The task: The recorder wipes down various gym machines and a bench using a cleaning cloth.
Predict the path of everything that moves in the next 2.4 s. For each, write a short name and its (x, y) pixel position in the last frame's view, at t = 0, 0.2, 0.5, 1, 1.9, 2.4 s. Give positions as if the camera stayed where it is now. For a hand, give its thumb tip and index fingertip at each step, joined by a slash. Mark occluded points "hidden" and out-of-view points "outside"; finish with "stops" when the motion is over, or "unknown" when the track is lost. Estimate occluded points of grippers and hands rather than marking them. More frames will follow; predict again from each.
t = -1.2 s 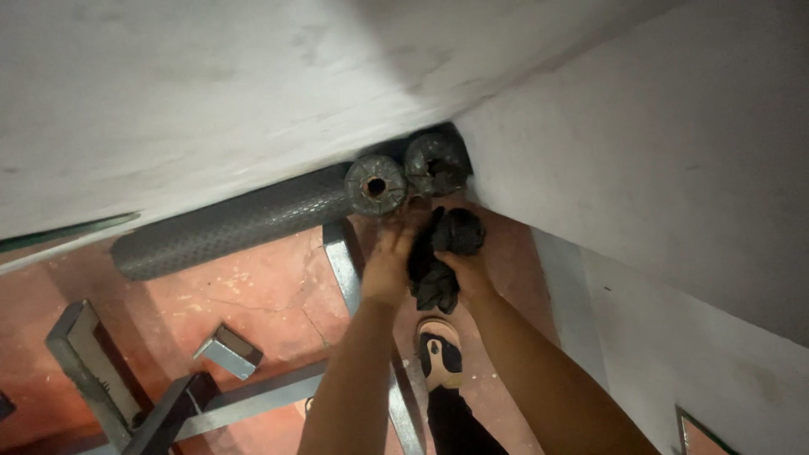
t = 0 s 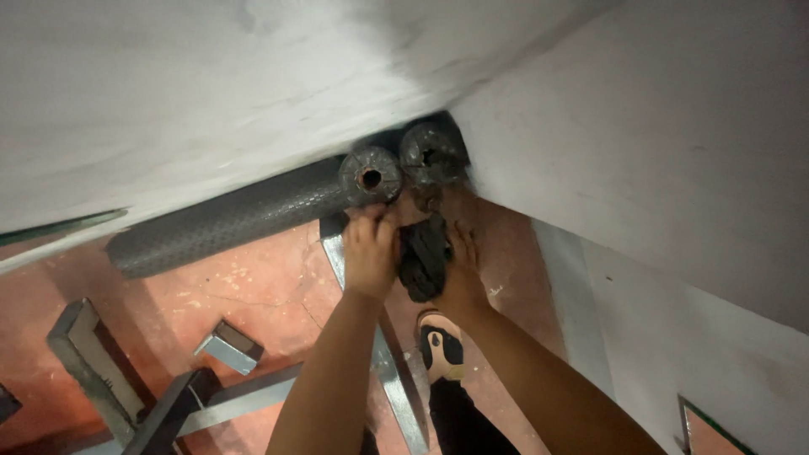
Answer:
dark gray cleaning cloth: (423, 257) (427, 262) (470, 241) outside hidden hidden
short black roller pad: (370, 178) (366, 165) (365, 163) outside hidden hidden
left hand: (392, 237)/(390, 210) (391, 197)/(373, 173) (364, 196)/(359, 176) outside unknown
right hand: (421, 283)/(431, 239) (417, 273)/(433, 233) (451, 266)/(478, 215) outside/(539, 443) unknown

